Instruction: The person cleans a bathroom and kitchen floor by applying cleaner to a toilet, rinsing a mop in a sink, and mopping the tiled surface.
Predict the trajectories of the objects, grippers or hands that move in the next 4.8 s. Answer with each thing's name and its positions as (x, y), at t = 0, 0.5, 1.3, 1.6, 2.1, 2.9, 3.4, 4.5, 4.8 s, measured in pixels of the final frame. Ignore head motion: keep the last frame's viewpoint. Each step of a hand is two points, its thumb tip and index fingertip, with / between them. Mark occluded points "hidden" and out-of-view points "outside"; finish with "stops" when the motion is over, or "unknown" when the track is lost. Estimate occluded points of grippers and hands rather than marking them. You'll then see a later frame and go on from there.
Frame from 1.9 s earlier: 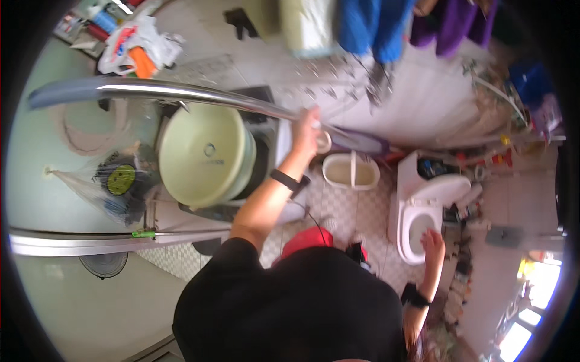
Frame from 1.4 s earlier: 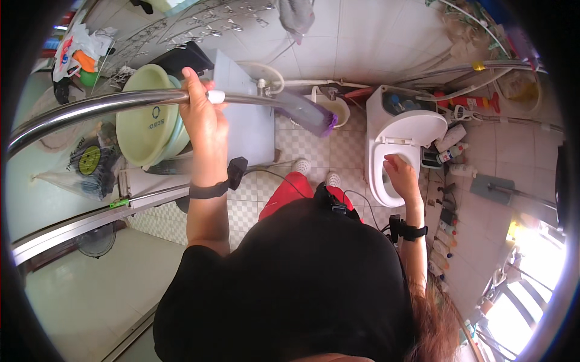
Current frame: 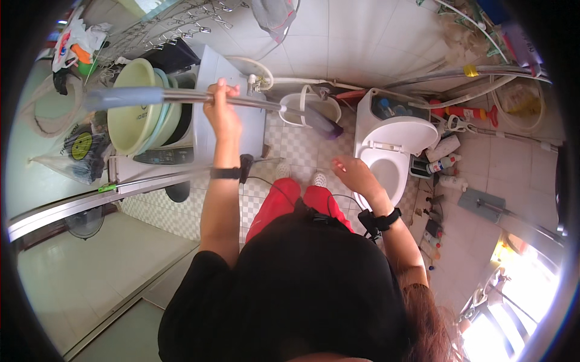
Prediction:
flat mop with metal pole and purple pad: (263, 105) (269, 142) (267, 162) (238, 174) (247, 182) (281, 168) (281, 166) (305, 171) (336, 149)
left hand: (222, 80)/(225, 89) (259, 179)/(257, 165) (258, 214)/(240, 211) (192, 242)/(185, 236) (164, 271)/(169, 257) (193, 276)/(192, 250) (171, 221)/(175, 220) (234, 205)/(228, 211) (247, 187)/(235, 197)
right hand: (336, 166)/(336, 162) (281, 121)/(278, 124) (279, 138)/(281, 138) (255, 145)/(254, 146) (254, 156)/(252, 159) (287, 141)/(284, 143) (285, 146)/(281, 147) (322, 167)/(314, 167) (371, 209)/(368, 212)

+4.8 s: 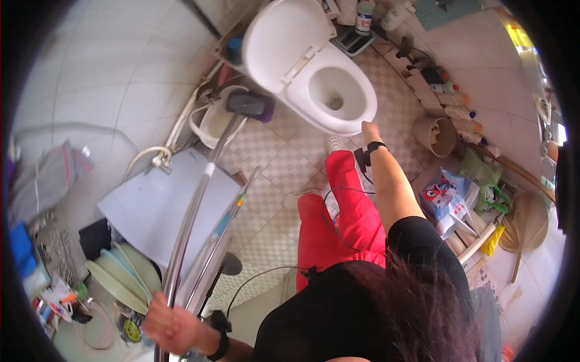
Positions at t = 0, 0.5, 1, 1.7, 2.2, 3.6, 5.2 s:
flat mop with metal pole and purple pad: (208, 170) (245, 106) (258, 108) (294, 130) (405, 93) (313, 116) (283, 117)
white toilet seat: (333, 92) (332, 90) (339, 66) (283, 41) stops
white toilet cleaner bottle: (397, 15) (397, 15) (397, 15) (397, 15) (397, 15) (397, 12) (336, 110)
left hand: (157, 330)/(168, 335) (143, 303)/(170, 325) (162, 284)/(167, 300) (174, 305)/(192, 321) (451, 166)/(434, 212) (205, 245)/(236, 264) (181, 241)/(216, 241)
right hand: (362, 124)/(363, 127) (360, 117)/(361, 122) (347, 87)/(344, 85) (355, 93)/(354, 92) (459, 139)/(458, 143) (386, 12)/(404, 14) (330, 118)/(332, 111)

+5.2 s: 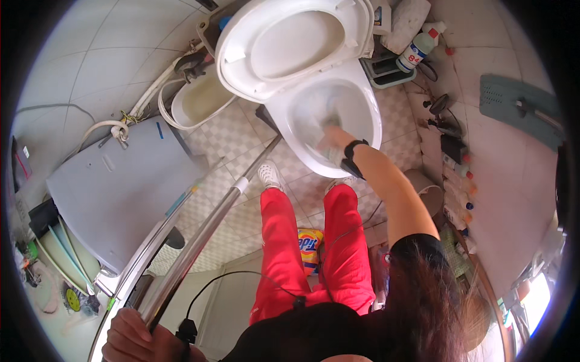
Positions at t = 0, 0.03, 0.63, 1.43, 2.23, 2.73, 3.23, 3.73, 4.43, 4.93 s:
flat mop with metal pole and purple pad: (240, 186) (239, 185) (232, 181) (248, 187) (259, 186) (260, 183) (255, 187) (277, 209) (302, 216) (327, 202)
white toilet cleaner bottle: (328, 143) (332, 149) (334, 125) (308, 124) (317, 184) (340, 124) (372, 134) (375, 147) (479, 101) (474, 72)
left hand: outside outside (92, 352)/(117, 347) (97, 360)/(120, 352) outside/(127, 358) outside outside (112, 354)/(139, 356) (117, 346)/(144, 346) outside
right hand: (318, 148)/(325, 138) (322, 152)/(329, 146) (339, 114)/(341, 118) (303, 112)/(316, 117) (321, 162)/(313, 164) (342, 111)/(336, 114) (358, 136)/(358, 133) (365, 148)/(372, 137) (444, 89)/(458, 90) (448, 60)/(464, 71)

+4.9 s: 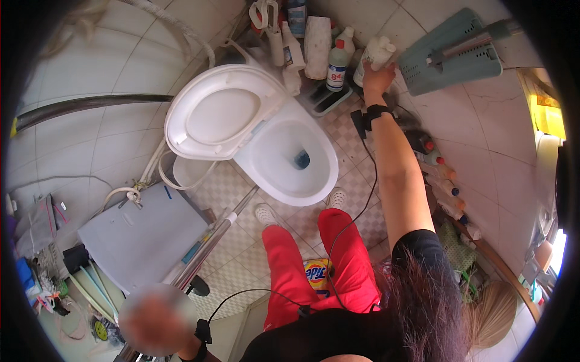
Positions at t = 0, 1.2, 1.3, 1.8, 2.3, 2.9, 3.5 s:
flat mop with metal pole and purple pad: (231, 218) outside outside (156, 353) outside outside outside
white toilet cleaner bottle: (374, 60) (370, 74) stops
right hand: (365, 61)/(387, 61) (197, 281)/(204, 277) (181, 277)/(186, 279) (162, 295)/(164, 296) (149, 328)/(153, 323) (152, 349)/(154, 344) (156, 346)/(158, 345)

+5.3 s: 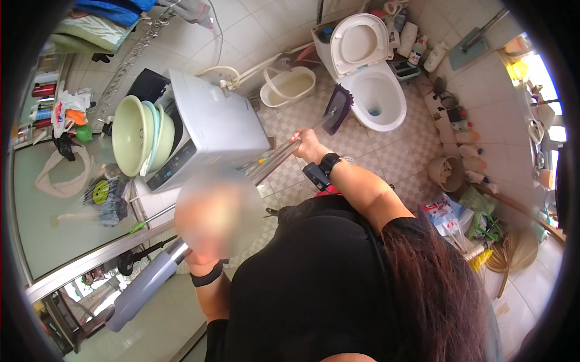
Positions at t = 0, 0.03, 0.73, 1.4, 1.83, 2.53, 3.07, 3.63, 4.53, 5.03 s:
flat mop with metal pole and purple pad: (292, 147) (293, 146) (303, 131) (300, 136) (300, 134) (246, 160) (193, 154) (188, 142) (182, 146) (153, 173)
left hand: (224, 247)/(217, 240) (227, 246)/(220, 238) (255, 189)/(252, 193) (252, 198)/(250, 203) (251, 201)/(246, 203) (157, 327)/(169, 317) outside/(163, 360) outside outside outside
right hand: (298, 131)/(298, 133) (299, 129)/(299, 132) (308, 117)/(309, 118) (309, 119)/(308, 120) (307, 119)/(308, 121) (252, 143)/(255, 145) (208, 125)/(214, 129) (201, 120)/(210, 125) (190, 131)/(194, 134) (160, 158)/(162, 160)

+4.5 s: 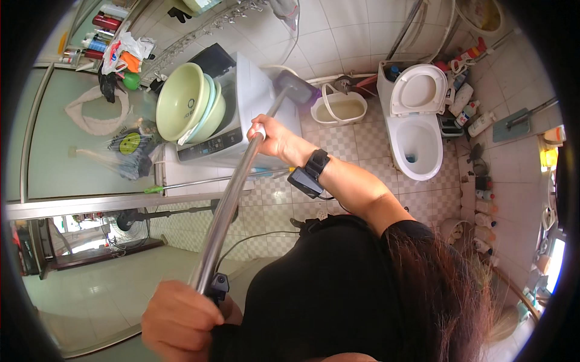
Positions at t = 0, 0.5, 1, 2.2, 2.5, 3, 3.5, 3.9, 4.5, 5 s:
flat mop with metal pole and purple pad: (259, 135) (216, 147) (209, 154) (214, 153) (210, 158) (213, 160) (216, 163) (232, 176) (239, 235) (188, 261)
left hand: outside/(203, 350) outside/(163, 358) outside/(149, 349) unknown
right hand: (252, 119)/(255, 124) (214, 133)/(215, 136) (207, 138)/(207, 141) (206, 141)/(206, 144) (207, 141)/(207, 145) (208, 142)/(209, 146) (211, 145)/(212, 149) (233, 154)/(234, 159) (272, 195)/(273, 198) (218, 238)/(219, 238)

